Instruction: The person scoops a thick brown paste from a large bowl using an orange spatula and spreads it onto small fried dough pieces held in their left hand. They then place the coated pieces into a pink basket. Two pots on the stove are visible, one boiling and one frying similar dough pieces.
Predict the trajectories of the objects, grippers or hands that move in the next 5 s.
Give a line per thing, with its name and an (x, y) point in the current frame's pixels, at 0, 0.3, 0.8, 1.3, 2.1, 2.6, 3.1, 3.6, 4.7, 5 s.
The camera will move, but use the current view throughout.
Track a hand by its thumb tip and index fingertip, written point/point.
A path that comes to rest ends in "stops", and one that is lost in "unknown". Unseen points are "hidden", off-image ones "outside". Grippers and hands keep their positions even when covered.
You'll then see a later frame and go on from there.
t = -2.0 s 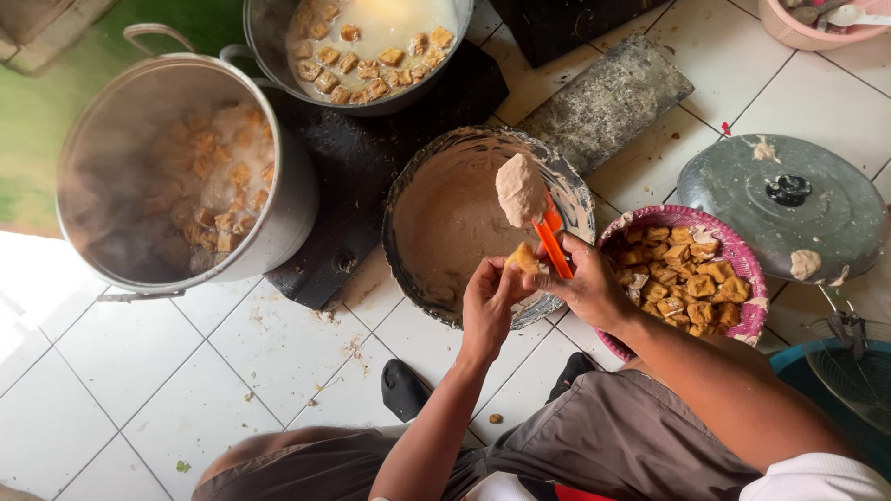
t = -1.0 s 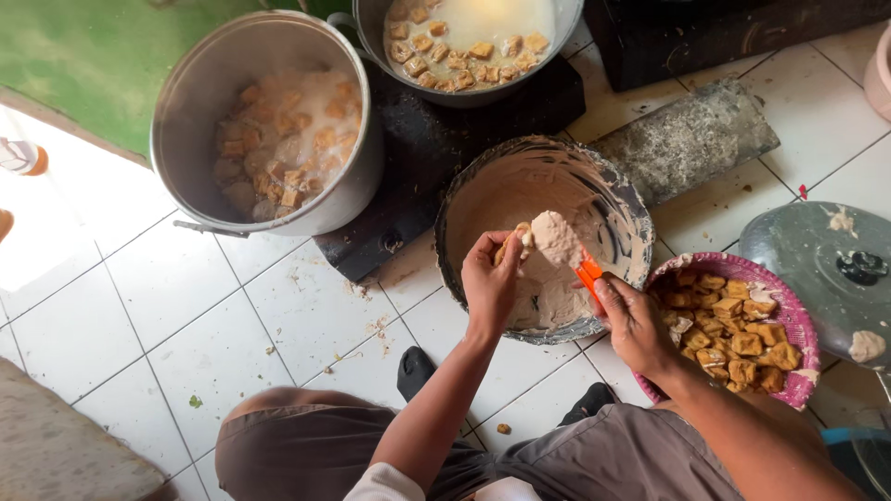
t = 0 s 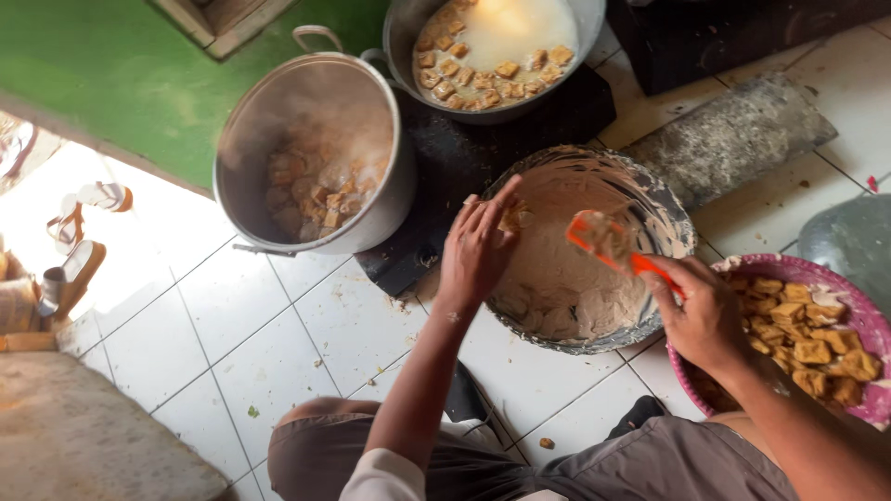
orange spatula: (629, 259) (574, 256) (582, 259) (627, 241) (809, 287) (699, 276) (646, 233) (617, 243) (593, 257) (596, 265)
fried dough piece: (512, 218) (522, 224) (533, 206) (501, 237) hidden hidden hidden hidden hidden hidden
fried dough piece: hidden hidden hidden hidden hidden hidden (601, 269) (575, 275) (565, 258) (547, 254)
left hand: (514, 229)/(516, 180) (520, 227)/(534, 165) (546, 223)/(505, 149) (504, 234)/(498, 227) (527, 278)/(520, 255) (561, 301)/(562, 286) (599, 269)/(612, 273) (560, 272)/(576, 274) (567, 291)/(560, 235) (561, 273)/(560, 247)
right hand: (644, 275)/(639, 258) (603, 277)/(599, 252) (604, 284)/(586, 274) (645, 263)/(609, 266) (753, 303)/(784, 322) (679, 299)/(695, 300) (610, 282)/(626, 276) (585, 288)/(597, 275) (606, 280)/(598, 268) (611, 285)/(612, 259)

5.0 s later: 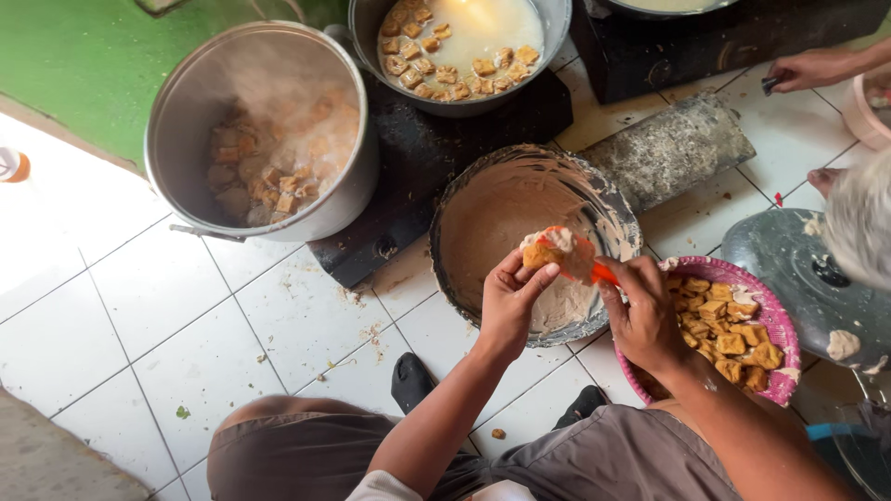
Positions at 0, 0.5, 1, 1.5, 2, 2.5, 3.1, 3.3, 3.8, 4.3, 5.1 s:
orange spatula: (588, 266) (592, 266) (570, 281) (604, 256) (643, 265) (663, 322) (670, 324) (664, 298) (533, 286) (494, 313) (549, 253)
fried dough piece: (542, 252) (501, 221) (537, 242) (473, 214) hidden hidden hidden hidden hidden hidden hidden
fried dough piece: hidden hidden hidden hidden hidden hidden hidden (646, 345) (461, 298) (462, 281) (528, 286)
left hand: (556, 271)/(554, 246) (497, 229)/(500, 210) (545, 249)/(542, 232) (483, 214)/(479, 213) (487, 213)/(471, 186) (516, 307)/(516, 283) (531, 329)/(533, 310) (555, 329)/(565, 321) (453, 296)/(466, 292) (454, 282)/(456, 271) (526, 288)/(528, 276)
right hand: (602, 286)/(602, 261) (609, 284)/(604, 260) (582, 310)/(555, 298) (619, 281)/(579, 290) (650, 291)/(623, 294) (652, 354)/(658, 339) (665, 355)/(674, 350) (660, 347)/(661, 337) (550, 289)/(557, 292) (501, 321)/(497, 329) (539, 295)/(541, 291)

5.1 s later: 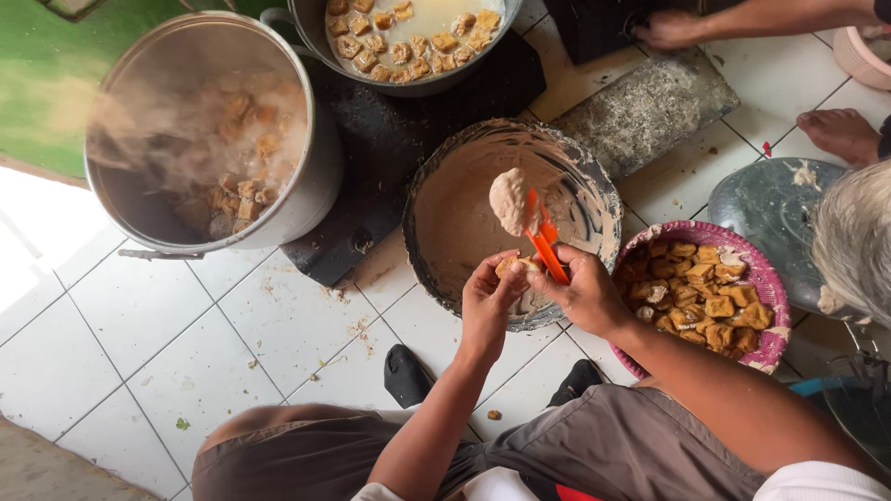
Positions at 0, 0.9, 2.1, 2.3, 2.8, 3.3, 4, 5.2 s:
orange spatula: (537, 230) (535, 247) (529, 252) (533, 265) (600, 214) (736, 232) (711, 248) (606, 226)
fried dough piece: (519, 266) (493, 236) (478, 242) (465, 216) (414, 80) hidden hidden hidden
fried dough piece: hidden hidden hidden hidden hidden hidden (688, 266) (553, 283)
left hand: (517, 268)/(519, 255) (494, 255)/(470, 216) (489, 248)/(441, 182) (480, 228)/(425, 171) (397, 97)/(355, 97) (452, 245)/(434, 219) (538, 285)/(545, 268) (561, 282)/(564, 283)
right hand: (530, 275)/(533, 270) (565, 267)/(552, 258) (563, 271)/(549, 264) (556, 276)/(530, 296) (615, 228)/(581, 242) (708, 268)/(726, 274) (691, 277)/(705, 273) (578, 275)/(586, 259)

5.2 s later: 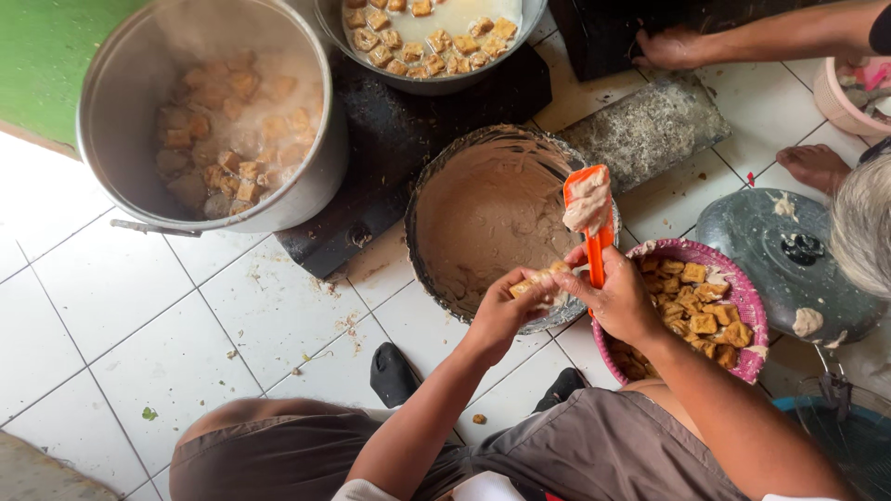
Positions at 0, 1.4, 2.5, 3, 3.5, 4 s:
orange spatula: (593, 230) (566, 248) (591, 237) (755, 233) (686, 263) (533, 259)
fried dough piece: (537, 283) (479, 212) hidden hidden hidden hidden
fried dough piece: hidden hidden hidden hidden (683, 274) (520, 309)
left hand: (545, 283)/(548, 284) (471, 221)/(480, 192) (398, 92)/(387, 86) (469, 249)/(466, 239) (498, 290)/(502, 278) (522, 310)/(524, 300)
right hand: (563, 277)/(572, 261) (586, 271)/(582, 241) (605, 262)/(570, 257) (710, 258)/(709, 256) (688, 276)/(695, 277) (547, 298)/(555, 285)

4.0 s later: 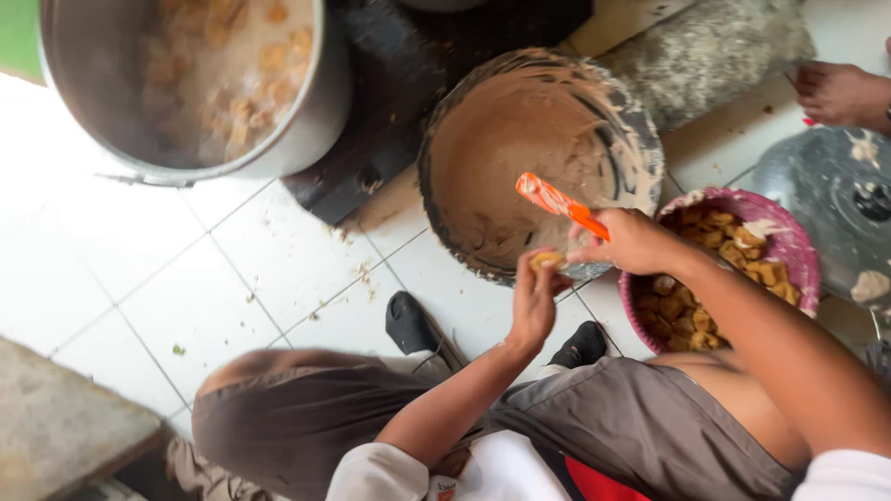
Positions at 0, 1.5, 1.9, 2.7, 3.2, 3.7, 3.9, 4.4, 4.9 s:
orange spatula: (564, 206) (579, 181) (572, 203) (569, 206) (541, 225) (606, 191) (602, 198) (596, 195) (584, 200)
fried dough piece: (546, 260) (555, 245) (520, 179) (468, 195) (462, 206) (458, 189) (462, 72) hidden hidden
left hand: (548, 262)/(551, 250) (537, 239)/(547, 239) (511, 189)/(509, 182) (493, 205)/(473, 177) (471, 213)/(476, 177) (471, 178)/(473, 181) (468, 78)/(473, 78) (363, 155)/(380, 163) (368, 162)/(386, 163)
right hand: (577, 250)/(587, 236) (578, 232)/(580, 226) (598, 239)/(571, 232) (603, 227)/(601, 200) (582, 246)/(575, 223) (633, 227)/(594, 230) (629, 233)/(592, 236) (623, 222)/(589, 230) (606, 224)/(575, 230)

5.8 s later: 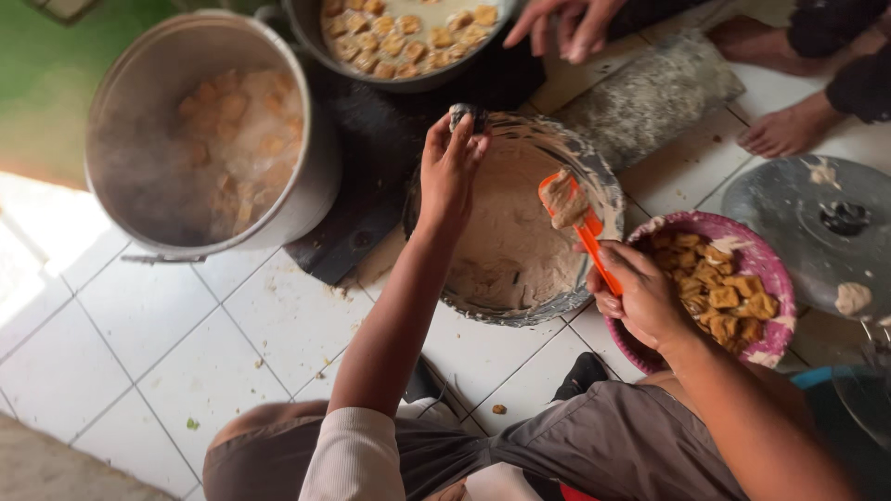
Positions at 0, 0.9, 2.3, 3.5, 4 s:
orange spatula: (585, 231) (720, 270) (494, 301) (553, 266) (554, 255)
fried dough piece: hidden hidden (428, 310) (471, 238) (496, 246)
left hand: (463, 126)/(464, 115) (502, 234)/(505, 231) (417, 313)/(410, 294) (473, 231)/(485, 238) (497, 278)/(492, 245)
right hand: (607, 253)/(580, 255) (704, 307)/(721, 295) (511, 310)/(504, 301) (575, 281)/(556, 299) (575, 269)/(570, 250)

